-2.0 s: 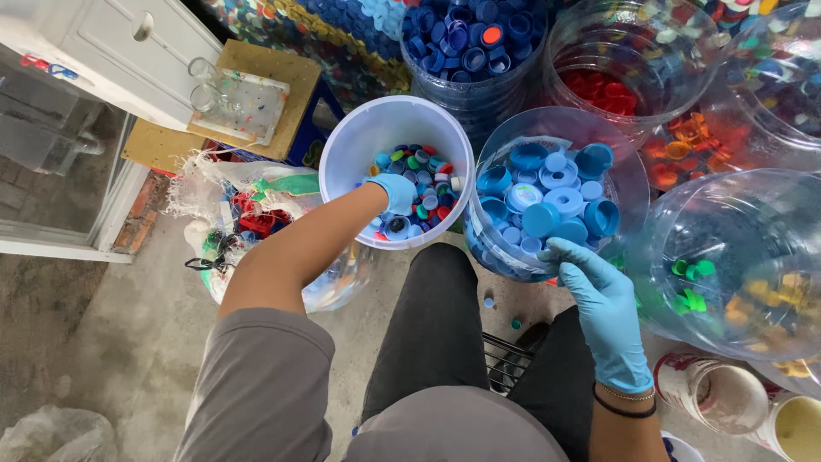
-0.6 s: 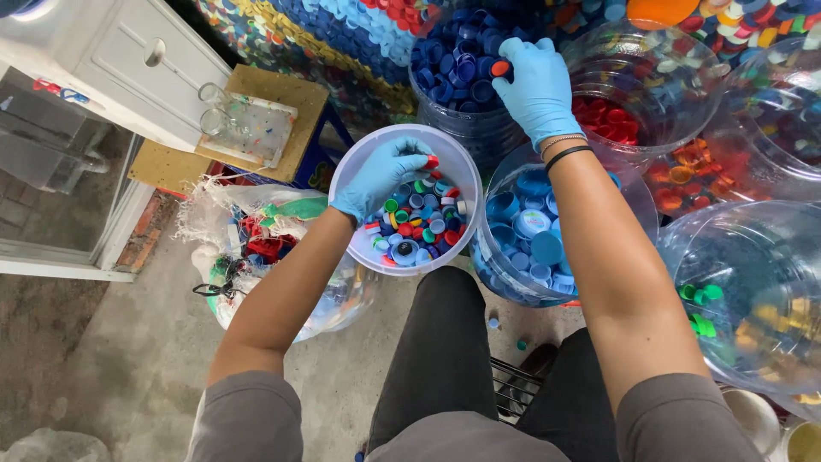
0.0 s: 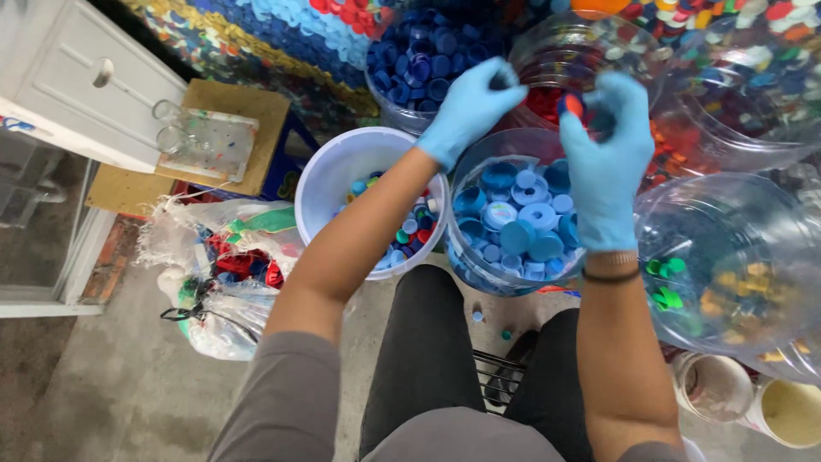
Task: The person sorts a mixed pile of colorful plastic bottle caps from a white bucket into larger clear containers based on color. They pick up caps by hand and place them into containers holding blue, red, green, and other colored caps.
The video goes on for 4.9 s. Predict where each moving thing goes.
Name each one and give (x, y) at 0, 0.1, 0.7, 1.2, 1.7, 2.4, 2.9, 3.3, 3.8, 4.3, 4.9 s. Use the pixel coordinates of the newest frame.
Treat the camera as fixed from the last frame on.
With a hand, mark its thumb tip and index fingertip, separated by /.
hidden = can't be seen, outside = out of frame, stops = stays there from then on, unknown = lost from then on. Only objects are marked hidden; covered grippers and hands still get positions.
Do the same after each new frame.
dark blue cap with orange-red insert: (571, 107) (586, 148) (507, 231) (404, 211) (395, 207) (388, 213) (380, 216) (380, 216) hidden hidden hidden
left hand: (523, 92)/(513, 92) (566, 67)/(553, 63) (499, 212)/(507, 203) (416, 220)/(412, 188) (402, 215)/(395, 206) (388, 223)/(386, 211) (383, 221)/(386, 203) (390, 222)/(388, 204) (382, 202)/(367, 181) (421, 226)/(411, 184) (352, 215)/(347, 192)
right hand: (571, 103)/(596, 79) (584, 154)/(609, 128) (497, 240)/(520, 211) (434, 205)/(410, 203) (408, 202)/(403, 207) (393, 206)/(400, 210) (384, 198)/(389, 203) (382, 198)/(382, 200) (404, 211)/(405, 197) (412, 226)/(413, 201) (459, 63)/(464, 24)

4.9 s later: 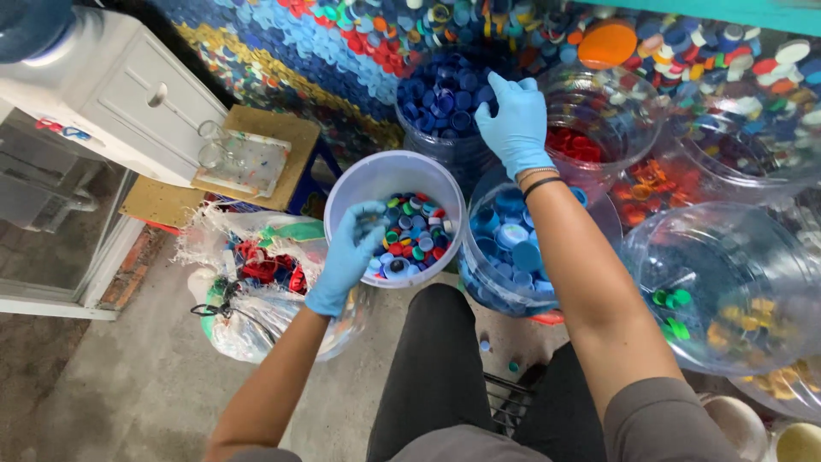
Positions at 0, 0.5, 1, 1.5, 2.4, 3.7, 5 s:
left hand: (384, 229)/(380, 209) (388, 251)/(387, 232) (391, 235)/(391, 235) (423, 255)/(423, 243) (427, 232)/(421, 228) (426, 232)/(425, 223) (509, 208)/(512, 196)
right hand: (485, 104)/(491, 71) (473, 93)/(478, 59) (476, 102)/(482, 68) (491, 245)/(486, 214) (520, 274)/(517, 246) (573, 241)/(581, 211) (510, 219)/(514, 207)

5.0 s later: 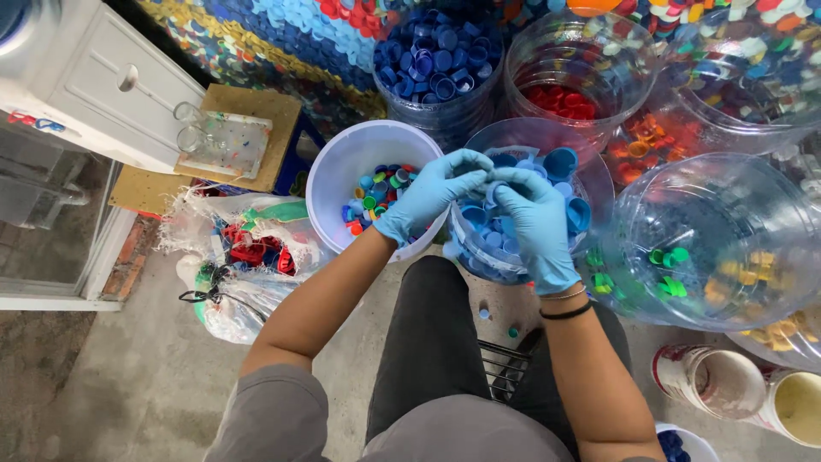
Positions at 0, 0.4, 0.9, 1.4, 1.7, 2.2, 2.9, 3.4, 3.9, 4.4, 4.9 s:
light blue bottle cap: (495, 191) (562, 191) hidden hidden hidden hidden hidden hidden hidden hidden hidden
left hand: (488, 172)/(491, 160) (419, 158)/(419, 152) (413, 206)/(410, 191) (407, 215)/(407, 200) (414, 212)/(412, 201) (405, 193)/(401, 179) (520, 204)/(539, 142) (401, 180)/(399, 171) (398, 206)/(406, 200) (395, 212)/(397, 206) (406, 188)/(403, 179)
right hand: (490, 184)/(494, 171) (561, 192)/(563, 161) (555, 201)/(557, 168) (544, 202)/(548, 174) (542, 203)/(544, 175) (536, 204)/(536, 177) (538, 154)/(499, 157) (586, 160)/(583, 147) (561, 189)/(559, 162) (555, 191)/(546, 168) (488, 206)/(489, 179)

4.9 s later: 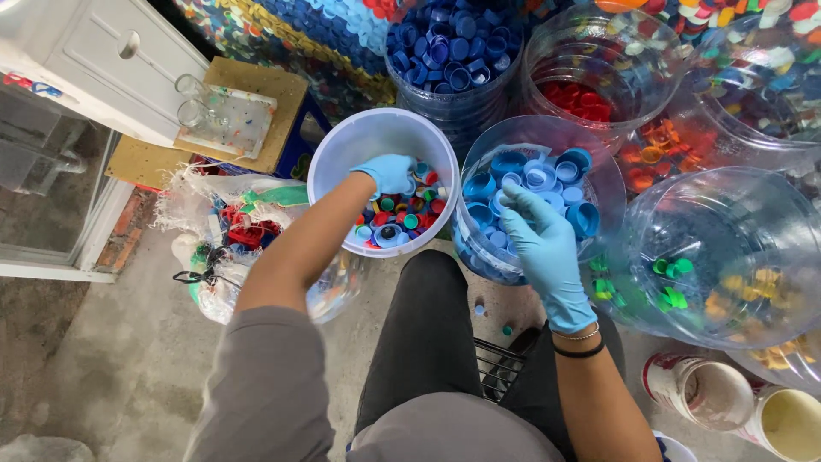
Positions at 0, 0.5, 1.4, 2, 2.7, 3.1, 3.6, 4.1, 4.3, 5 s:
small bunch of light blue caps: hidden hidden hidden hidden hidden (387, 180) (476, 182) (566, 184) (565, 193) hidden
left hand: (414, 182)/(411, 173) (421, 195)/(432, 141) (377, 197)/(376, 188) (379, 213)/(374, 206) (392, 190)/(386, 173) (395, 195)/(392, 173) (442, 202)/(437, 150) (421, 182)/(418, 171) (418, 225)/(403, 216) (410, 182)/(410, 180)
right hand: (501, 210)/(503, 181) (413, 210)/(407, 171) (522, 202)/(519, 171) (442, 209)/(437, 179) (419, 207)/(415, 177) (384, 186)/(398, 159) (415, 161)/(418, 151) (553, 189)/(557, 165) (559, 193)/(568, 167) (493, 205)/(496, 177)

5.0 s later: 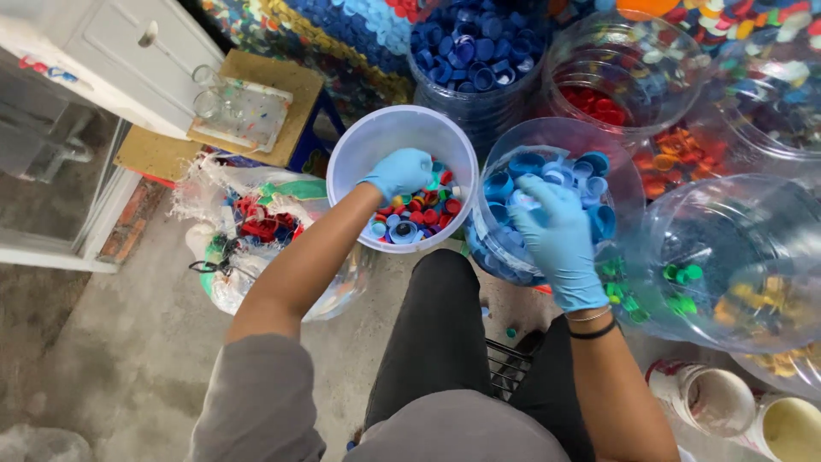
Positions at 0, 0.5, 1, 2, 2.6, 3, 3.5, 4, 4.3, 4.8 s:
lime green bottle cap: hidden hidden hidden (414, 151) (574, 263) (759, 288) hidden hidden hidden hidden
green bottle cap: hidden hidden hidden hidden hidden hidden hidden hidden (432, 173) (414, 169)
left hand: (428, 180)/(428, 178) (545, 228)/(554, 210) (394, 142)/(398, 140) (411, 161)/(406, 151) (576, 300)/(589, 266) (444, 150)/(446, 143) (414, 173)/(413, 165) (403, 176)/(400, 174) (435, 191)/(435, 165) (414, 183)/(421, 161)
right hand: (515, 205)/(520, 177) (574, 240)/(595, 210) (742, 279)/(778, 252) (654, 275)/(666, 258) (571, 268)/(585, 249) (737, 286)/(773, 269) (682, 283)/(696, 266) (608, 269)/(618, 254) (526, 253)/(537, 230) (474, 233)/(481, 206)

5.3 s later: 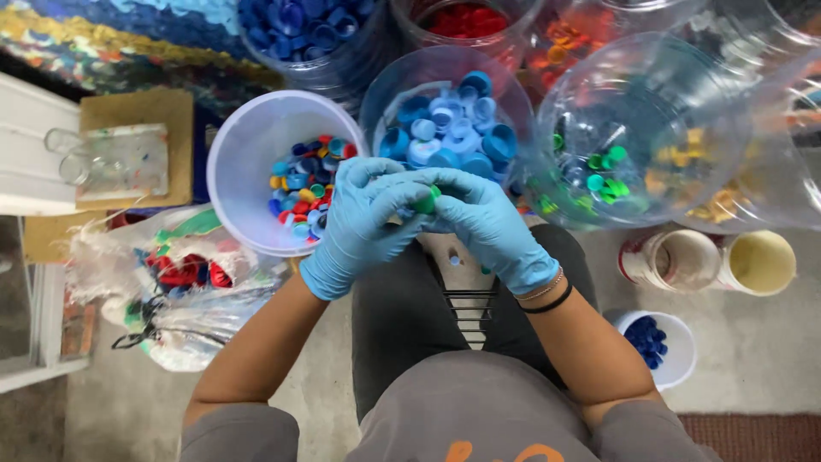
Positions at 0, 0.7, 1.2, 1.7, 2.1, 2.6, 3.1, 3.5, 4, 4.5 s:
yellow bottle cap: hidden hidden hidden hidden hidden (287, 162) (477, 217) outside hidden hidden
left hand: (432, 210)/(429, 186) (301, 196)/(298, 192) (310, 200)/(304, 188) (309, 194)/(304, 188) (303, 193)/(303, 186) (276, 158)/(281, 154) (474, 211)/(481, 169) (374, 173)/(369, 150) (301, 197)/(296, 198) (316, 203)/(301, 186)
right hand: (424, 195)/(414, 176) (619, 167)/(629, 135) (527, 193)/(529, 166) (495, 205)/(496, 176) (492, 206)/(493, 178) (459, 222)/(461, 191) (459, 226)/(474, 184) (798, 134)/outside (719, 169)/(734, 139) (487, 230)/(482, 205)

